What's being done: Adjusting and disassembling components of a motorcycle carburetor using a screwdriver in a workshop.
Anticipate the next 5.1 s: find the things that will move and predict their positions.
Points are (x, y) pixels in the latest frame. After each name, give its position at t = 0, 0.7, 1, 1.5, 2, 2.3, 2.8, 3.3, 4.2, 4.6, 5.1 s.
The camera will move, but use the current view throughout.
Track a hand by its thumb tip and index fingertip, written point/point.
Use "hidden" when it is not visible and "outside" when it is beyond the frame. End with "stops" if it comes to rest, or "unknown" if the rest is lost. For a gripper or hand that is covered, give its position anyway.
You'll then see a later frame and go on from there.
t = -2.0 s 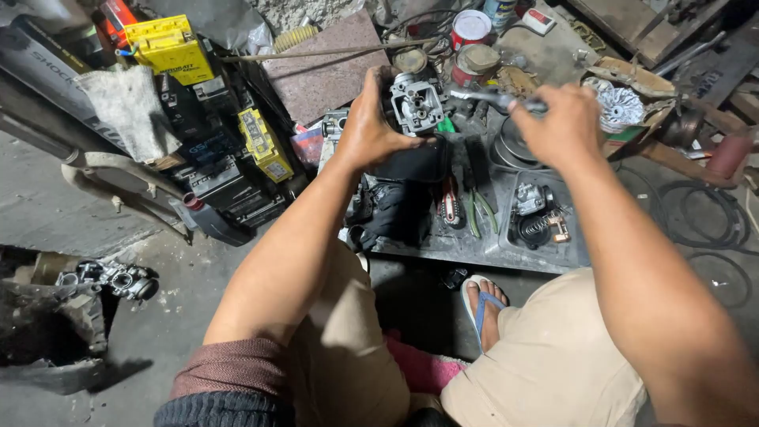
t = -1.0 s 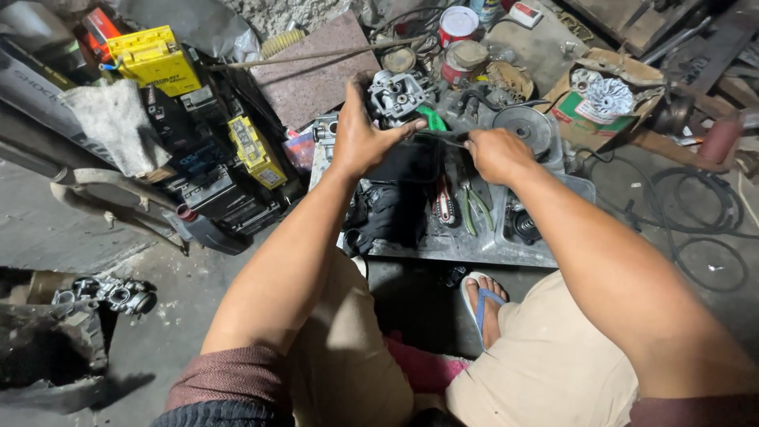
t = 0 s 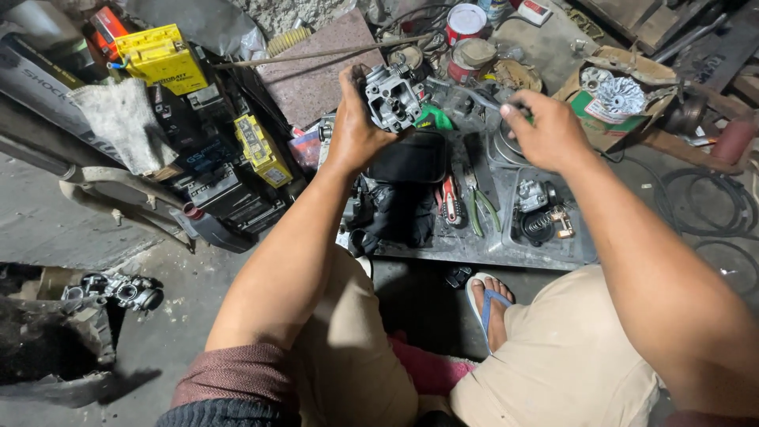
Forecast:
clear-handled toothbrush: (482, 98) (453, 114) (456, 115) (450, 118) (446, 116) (442, 126) (449, 114) (453, 110) (446, 115) stops
left hand: (401, 135)/(350, 66) (406, 136)/(351, 67) (397, 137)/(350, 72) (401, 139)/(351, 70) (396, 135)/(365, 68) (405, 134)/(360, 66) (406, 136)/(357, 70) (406, 132)/(352, 79) (410, 132)/(355, 86) (410, 134)/(361, 87) (412, 133)/(361, 86)
right hand: (506, 112)/(505, 109) (472, 131)/(468, 113) (488, 126)/(479, 114) (471, 133)/(467, 114) (469, 129)/(470, 115) (456, 140)/(455, 121) (466, 126)/(471, 110) (466, 121)/(472, 102) (461, 128)/(463, 109) stops

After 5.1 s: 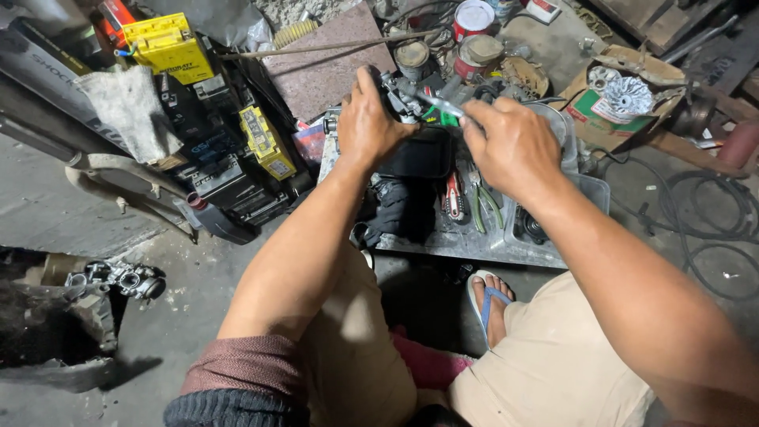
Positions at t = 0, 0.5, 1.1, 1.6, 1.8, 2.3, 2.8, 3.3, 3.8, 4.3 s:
clear-handled toothbrush: (451, 109) (450, 113) (457, 105) (452, 102) (449, 107) (447, 108) (448, 104) (449, 103) (457, 106) (464, 94)
left hand: (418, 128)/(368, 79) (425, 127)/(366, 73) (424, 124)/(365, 77) (424, 123)/(363, 76) (424, 125)/(366, 79) (425, 126)/(367, 81) (427, 125)/(370, 84) (430, 124)/(368, 79) (424, 118)/(362, 83) (420, 102)/(343, 83)
right hand: (466, 123)/(467, 108) (465, 127)/(467, 111) (470, 116)/(472, 106) (464, 113)/(469, 98) (464, 125)/(466, 105) (463, 126)/(465, 103) (464, 121)/(463, 101) (460, 116)/(466, 99) (471, 114)/(475, 106) (481, 106)/(483, 95)

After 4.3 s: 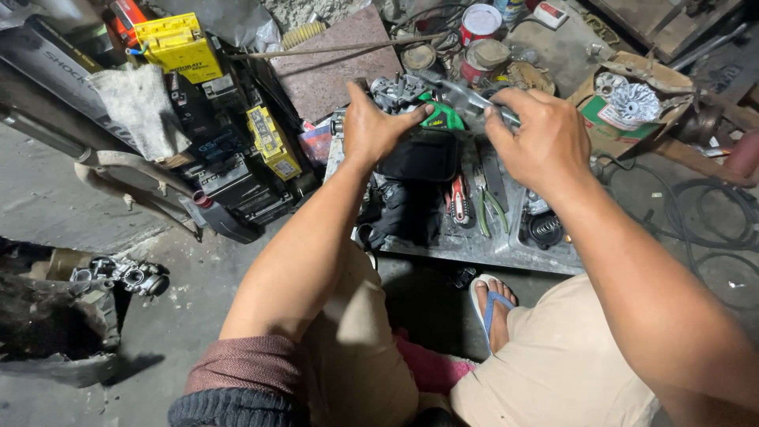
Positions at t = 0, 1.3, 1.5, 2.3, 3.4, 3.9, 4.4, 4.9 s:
silver carburetor body: (395, 95) (400, 98) (399, 98) (426, 70) (406, 106) (404, 106) (400, 106) (409, 106)
clear-handled toothbrush: (474, 98) (474, 107) (477, 105) (498, 80) (474, 112) (474, 119) (489, 101) (493, 101)
left hand: (430, 106)/(353, 85) (437, 114)/(376, 96) (433, 113)/(374, 95) (462, 87)/(366, 71) (438, 127)/(374, 93) (434, 131)/(371, 97) (434, 121)/(365, 93) (438, 131)/(371, 94)
right hand: (491, 111)/(493, 100) (490, 118)/(494, 108) (487, 116)/(493, 105) (524, 94)/(531, 80) (487, 116)/(503, 113) (485, 125)/(504, 116) (503, 104)/(521, 104) (506, 103)/(523, 105)

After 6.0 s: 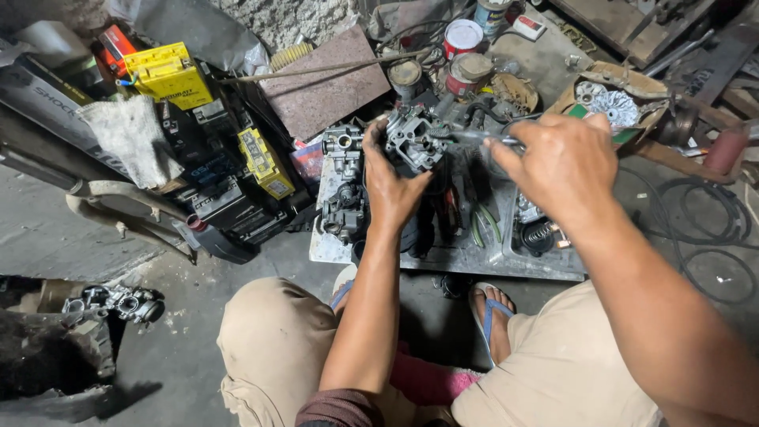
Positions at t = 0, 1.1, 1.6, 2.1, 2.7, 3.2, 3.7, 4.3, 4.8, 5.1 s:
silver carburetor body: (414, 140) (421, 139) (427, 143) (428, 143) (396, 140) (415, 146) stops
clear-handled toothbrush: (480, 136) (488, 115) (481, 122) (497, 111) (490, 110) (468, 132) (478, 133) (482, 136) stops
left hand: (433, 168)/(378, 122) (448, 167)/(383, 124) (451, 171)/(391, 128) (442, 177)/(393, 126) (375, 134)/(385, 136) (399, 133)/(410, 142) (388, 134)/(408, 137) (389, 142)/(404, 141) stops
right hand: (490, 146)/(514, 142) (503, 126)/(516, 122) (498, 135)/(510, 130) (507, 121)/(524, 119) (506, 120)/(519, 121) (485, 146)/(496, 134) (492, 138)/(509, 132) (494, 137)/(511, 128) (496, 141)/(515, 128) (494, 144)/(512, 131)

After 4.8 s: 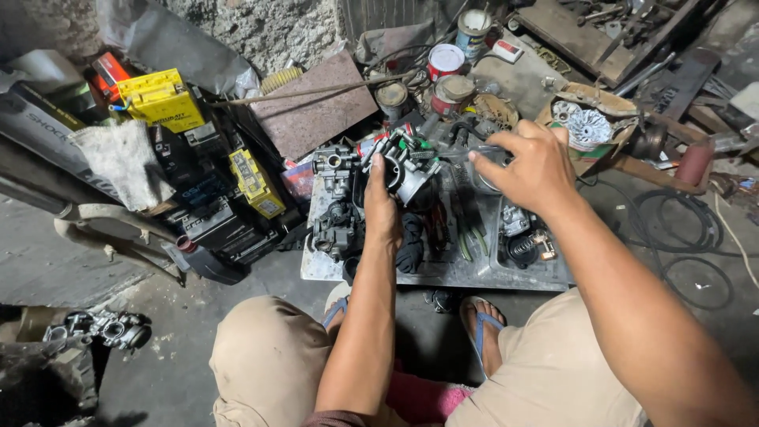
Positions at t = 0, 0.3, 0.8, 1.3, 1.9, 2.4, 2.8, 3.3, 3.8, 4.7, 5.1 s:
left hand: (374, 161)/(387, 161) (376, 161)/(391, 161) (373, 158)/(392, 158) (372, 159)/(391, 159) (379, 154)/(398, 153) (381, 152)/(403, 155) (374, 156)/(398, 160) (372, 156)/(398, 162) (370, 151)/(399, 155) (374, 155)/(391, 154) (371, 156)/(388, 152)
right hand: (474, 159)/(490, 146) (471, 162)/(488, 149) (470, 160)/(488, 149) (468, 157)/(486, 147) (463, 162)/(478, 153) (466, 154)/(483, 150) (466, 155)/(482, 149) (461, 159)/(476, 158) (466, 162)/(485, 154) (473, 157)/(492, 149) (460, 166)/(480, 163)

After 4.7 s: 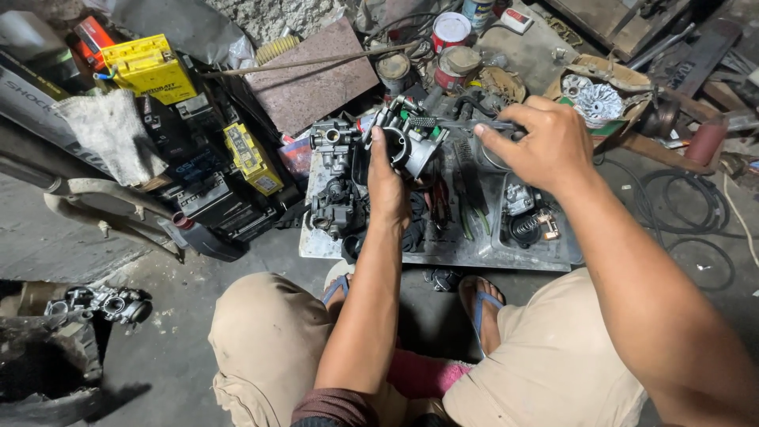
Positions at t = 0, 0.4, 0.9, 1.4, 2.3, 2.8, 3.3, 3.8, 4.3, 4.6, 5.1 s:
silver carburetor body: (407, 141) (404, 142) (400, 148) (399, 153) (397, 154) (396, 145) (389, 147) (388, 148) (391, 151) stops
clear-handled toothbrush: (470, 126) (459, 135) (485, 136) (466, 177) (465, 150) (476, 125) (453, 129) (456, 130) (459, 134) (475, 125) (474, 130)
left hand: (375, 128)/(393, 127) (371, 129)/(390, 126) (354, 135)/(401, 142) (348, 135)/(394, 148) (347, 138)/(392, 148) (355, 139)/(394, 125) (342, 127)/(387, 125) (339, 142)/(379, 122) (340, 148)/(375, 126) (353, 149)/(375, 132) (363, 147)/(360, 138)
right hand: (480, 131)/(500, 123) (466, 141)/(487, 137) (497, 153)/(497, 151) (480, 181)/(480, 180) (478, 156)/(478, 144) (492, 125)/(513, 122) (468, 131)/(492, 129) (474, 135)/(496, 121) (480, 136)/(499, 123) (498, 125)/(521, 120) (493, 132)/(515, 122)

